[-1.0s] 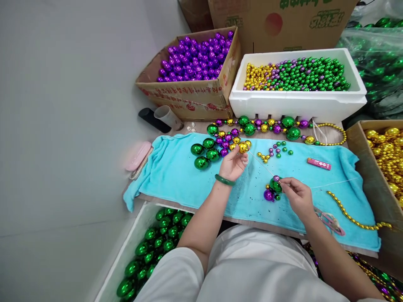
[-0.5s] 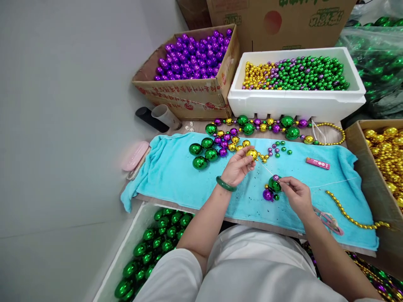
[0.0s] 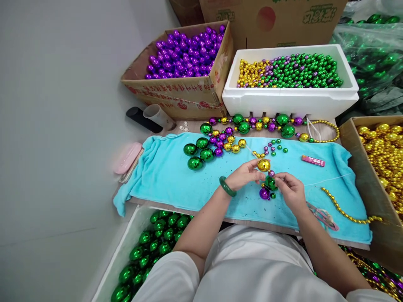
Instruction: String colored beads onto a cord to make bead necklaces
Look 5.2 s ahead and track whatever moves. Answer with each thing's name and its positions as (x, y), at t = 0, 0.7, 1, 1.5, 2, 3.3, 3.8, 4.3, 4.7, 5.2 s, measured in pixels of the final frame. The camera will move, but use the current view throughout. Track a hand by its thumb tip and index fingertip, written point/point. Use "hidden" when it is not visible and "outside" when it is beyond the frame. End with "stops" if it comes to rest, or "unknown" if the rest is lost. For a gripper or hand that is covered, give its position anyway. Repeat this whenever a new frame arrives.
long beading needle: (271, 172) (290, 166) (276, 161) (270, 165) (268, 163) hidden hidden hidden (310, 164) (297, 165)
medium gold bead: (264, 165) (287, 160) (279, 164) (271, 168) (271, 168) hidden hidden (303, 169) (312, 169) (299, 168)
small lilac bead: (271, 174) (292, 170) (286, 173) (279, 177) (279, 177) hidden (296, 173) (305, 180) (314, 181) (304, 178)
small green bead: hidden hidden (260, 144) (255, 143) (251, 142) outside hidden hidden hidden hidden
small green bead: (285, 150) (285, 150) (285, 150) (285, 150) (285, 150) (285, 150) (285, 150) (285, 150) (285, 145) (285, 138)
left hand: (266, 175)/(269, 162) (276, 154)/(279, 155) (259, 144)/(263, 141) (253, 146)/(254, 140) (251, 147)/(250, 138) outside unknown
right hand: (276, 179)/(273, 179) (295, 177)/(293, 176) (290, 179)/(288, 180) (283, 182)/(281, 183) (282, 182)/(281, 182) unknown

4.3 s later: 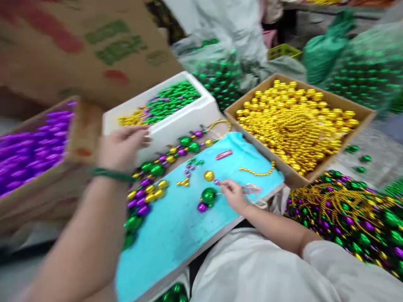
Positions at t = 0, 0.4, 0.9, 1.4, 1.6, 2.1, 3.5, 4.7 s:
long beading needle: hidden (208, 169) (202, 176) (199, 178) (199, 177) (205, 167) (192, 171) (168, 213)
medium gold bead: (209, 176) (214, 172) (208, 177) (204, 178) (204, 177) (212, 169) (200, 171) (182, 209)
small lilac bead: (217, 182) (221, 179) (216, 182) (213, 183) (212, 182) (218, 176) (208, 178) (193, 209)
small green bead: (201, 162) (192, 163) (176, 165) (173, 166) (173, 168) (202, 164) (186, 168) (163, 215)
small green bead: hidden hidden hidden hidden hidden (147, 113) (193, 185) (193, 185)
medium purple bead: (143, 211) (143, 211) (143, 211) (143, 211) (143, 211) hidden hidden (137, 218)
left hand: (144, 134)/(146, 129) (201, 167)/(203, 164) (174, 167)/(172, 166) (171, 168)/(169, 166) (177, 171)/(172, 164) (153, 117)/(154, 114) (153, 205)/(153, 200) (122, 231)/(129, 214)
right hand: (220, 188)/(217, 189) (221, 185)/(222, 185) (216, 185)/(218, 187) (212, 186)/(214, 187) (212, 186)/(213, 187) (216, 180)/(217, 180) (205, 186)/(206, 184) (188, 216)/(190, 217)

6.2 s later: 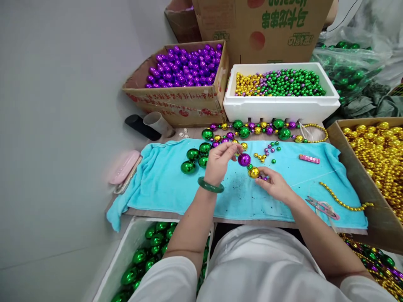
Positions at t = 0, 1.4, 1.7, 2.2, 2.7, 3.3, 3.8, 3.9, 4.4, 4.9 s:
long beading needle: (248, 164) hidden (284, 116) (258, 162) (219, 227) (212, 192) (217, 187) (221, 182) (223, 184) (224, 184)
partly strung bead cord: hidden (263, 180) (257, 179) (259, 187) (262, 182) (261, 177) (266, 174) (267, 174) (264, 176) (264, 176)
medium gold bead: (254, 173) (247, 181) stops
small lilac bead: (263, 177) (254, 181) stops
small green bead: (250, 167) (237, 181) stops
medium purple bead: (244, 159) (235, 175) stops
left hand: (237, 146)/(242, 148) (241, 147)/(240, 149) (240, 167)/(242, 160) (287, 184)/(281, 180) (309, 168)/(305, 167) (288, 176)/(284, 169) (290, 172)/(298, 170) (294, 171)/(302, 165) (284, 167)/(287, 165) (283, 174)/(280, 173)
right hand: (257, 180)/(254, 172) (296, 99)/(291, 108) (296, 152)/(295, 155) (296, 207)/(292, 210) (259, 240)/(254, 246) (245, 212)/(244, 216) (246, 208)/(244, 211) (249, 204)/(247, 208) stops

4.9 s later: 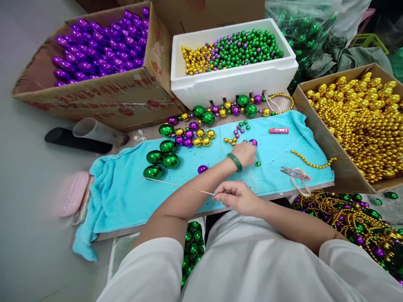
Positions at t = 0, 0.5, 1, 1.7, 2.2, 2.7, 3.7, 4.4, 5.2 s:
long beading needle: (180, 186) (181, 187) (172, 189) (143, 186) (253, 117) (244, 134) (213, 160) (217, 162) (207, 170)
small gold bead: hidden hidden hidden hidden (225, 143) (223, 139) (180, 146) (224, 170) (222, 177)
left hand: (255, 155)/(252, 155) (243, 150)/(241, 145) (273, 151)/(273, 153) (292, 129)/(301, 118) (220, 137)/(223, 131) (223, 141)/(227, 137) (185, 150)/(182, 140) (186, 167)/(175, 155) (173, 172)/(165, 154)
right hand: (213, 198)/(216, 202) (212, 199)/(216, 201) (217, 202)/(218, 205) (205, 200)/(204, 205) (268, 152)/(265, 152) (257, 160)/(255, 157) (234, 175)/(233, 175) (228, 175)/(229, 174) (225, 182)/(227, 182)

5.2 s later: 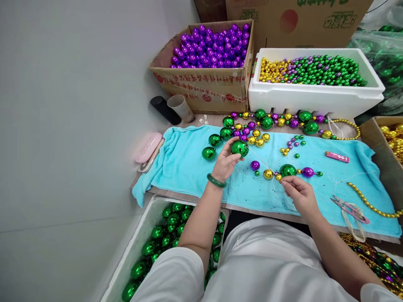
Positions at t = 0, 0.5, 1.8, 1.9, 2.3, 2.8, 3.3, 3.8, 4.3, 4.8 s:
long beading needle: (264, 165) (269, 167) (277, 173) (277, 173) hidden hidden hidden (288, 152) (276, 154) (275, 157)
small gold bead: (278, 177) (286, 176) (282, 177) (282, 178) (276, 177) (291, 181) (299, 178) (307, 175) (295, 174) (290, 175)
large green bead: (240, 149) (238, 151) (259, 160) (260, 162) (267, 169) (280, 173) (287, 181) (297, 165) (285, 164) (282, 165)
small lilac bead: hidden hidden hidden hidden (290, 143) (290, 143) (283, 138) (274, 132) (263, 136) (274, 156)
left hand: (241, 156)/(238, 138) (239, 157)/(237, 141) (264, 174)/(259, 149) (266, 175)/(260, 150) (262, 160)/(271, 159) (274, 164)/(285, 153) (292, 143)/(292, 142) (273, 132)/(278, 128) (263, 136)/(265, 131) (273, 153)/(271, 134)
right hand: (282, 183)/(280, 184) (291, 180)/(289, 182) (285, 181)/(283, 181) (284, 181)/(283, 181) (277, 181)/(278, 184) (295, 183)/(294, 184) (299, 189)/(298, 191) (310, 179)/(309, 181) (298, 180)/(298, 180) (292, 180)/(292, 181)

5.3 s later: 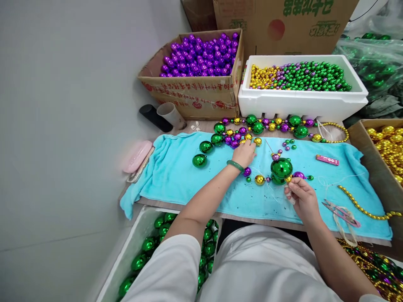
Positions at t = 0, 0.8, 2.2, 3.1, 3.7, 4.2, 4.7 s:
long beading needle: (274, 155) (261, 163) (259, 173) (257, 171) (250, 175) (255, 165) (258, 164)
small gold bead: (288, 179) (280, 182) (270, 189) (270, 187) (262, 193) (260, 197) (261, 196)
large green bead: (281, 169) (270, 172) (264, 180) (263, 177) (257, 183) (251, 190) (251, 195)
small lilac bead: (276, 158) (261, 163) (258, 172) (256, 170) (252, 175) hidden hidden
medium gold bead: (251, 145) (243, 143) (248, 162) (245, 163) (246, 168) (253, 180) (256, 182)
left hand: (255, 154)/(256, 148) (238, 137)/(245, 140) (248, 168)/(245, 155) (247, 170)/(242, 157) (242, 159)/(245, 160) (256, 157)/(260, 159) (249, 154)/(251, 142)
right hand: (289, 184)/(291, 184) (283, 186)/(284, 188) (271, 191)/(273, 192) (271, 189)/(273, 190) (263, 196)/(262, 188) (259, 176)/(256, 168) (260, 175)/(260, 178)

